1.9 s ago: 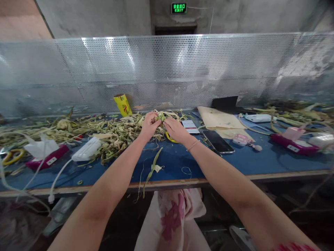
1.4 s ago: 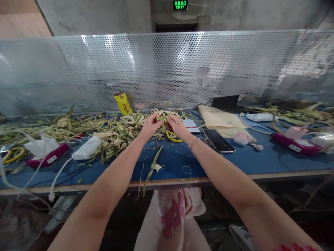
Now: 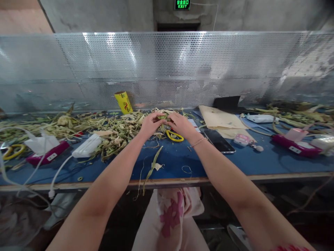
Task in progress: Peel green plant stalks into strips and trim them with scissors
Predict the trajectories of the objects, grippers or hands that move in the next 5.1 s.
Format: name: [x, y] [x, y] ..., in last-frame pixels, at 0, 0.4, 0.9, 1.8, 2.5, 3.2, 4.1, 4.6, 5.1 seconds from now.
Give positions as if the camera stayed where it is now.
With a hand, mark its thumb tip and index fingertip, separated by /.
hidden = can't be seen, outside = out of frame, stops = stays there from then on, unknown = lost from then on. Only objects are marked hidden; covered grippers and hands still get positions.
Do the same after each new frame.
green plant stalk: [165, 118] [164, 119] [164, 126] [166, 123] [165, 121] [160, 122] [162, 120] [160, 121] [165, 119]
left hand: [166, 121]/[165, 117] [167, 123]/[166, 118] [166, 124]/[162, 120] [167, 127]/[166, 122] [163, 117]/[160, 121] [156, 117]/[155, 120] [162, 112]/[160, 118] [160, 114]/[154, 122] [164, 115]/[160, 119]
right hand: [165, 122]/[167, 123] [168, 123]/[168, 128] [165, 125]/[170, 130] [169, 120]/[170, 122] [167, 123]/[170, 127] [160, 127]/[164, 132] [160, 125]/[165, 132] [161, 127]/[165, 133] [167, 114]/[171, 121]

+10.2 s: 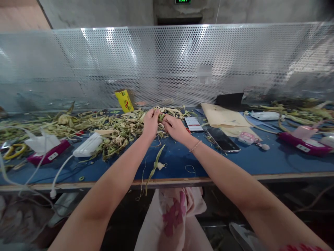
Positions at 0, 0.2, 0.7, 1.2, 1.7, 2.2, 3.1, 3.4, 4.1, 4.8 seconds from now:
green plant stalk: [161, 118] [162, 119] [161, 119] [161, 116] [163, 118] [169, 117] [173, 113] [172, 115] [172, 117] [175, 119]
right hand: [164, 123]/[165, 127] [165, 121]/[166, 125] [164, 121]/[165, 124] [163, 116]/[167, 120] [167, 119]/[170, 123] [170, 111]/[174, 119] [176, 107]/[180, 115] [175, 110]/[179, 117] stops

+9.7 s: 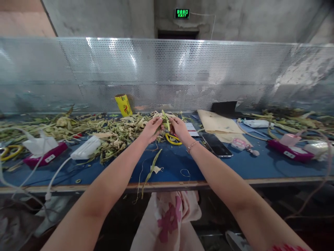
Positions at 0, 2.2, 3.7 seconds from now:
green plant stalk: [165, 121] [161, 132] [164, 135]
left hand: [165, 118]/[161, 120] [141, 120]/[142, 119] [151, 131]/[152, 132]
right hand: [168, 118]/[170, 122] [167, 136]/[159, 132] [172, 135]/[167, 136]

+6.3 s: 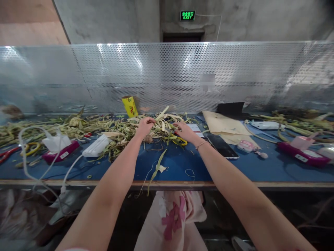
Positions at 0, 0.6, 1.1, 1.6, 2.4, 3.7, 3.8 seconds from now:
green plant stalk: [170, 128] [171, 131] [175, 125] [177, 123] [173, 127] stops
left hand: [152, 125]/[156, 124] [163, 132]/[167, 133] [132, 121]/[132, 117] [124, 112]/[126, 113] [173, 125]/[171, 126] [173, 125]/[167, 127] [173, 125]/[167, 127]
right hand: [176, 130]/[172, 125] [172, 126]/[173, 126] [178, 125]/[178, 121] [178, 124]/[177, 123] [173, 124]/[175, 122] stops

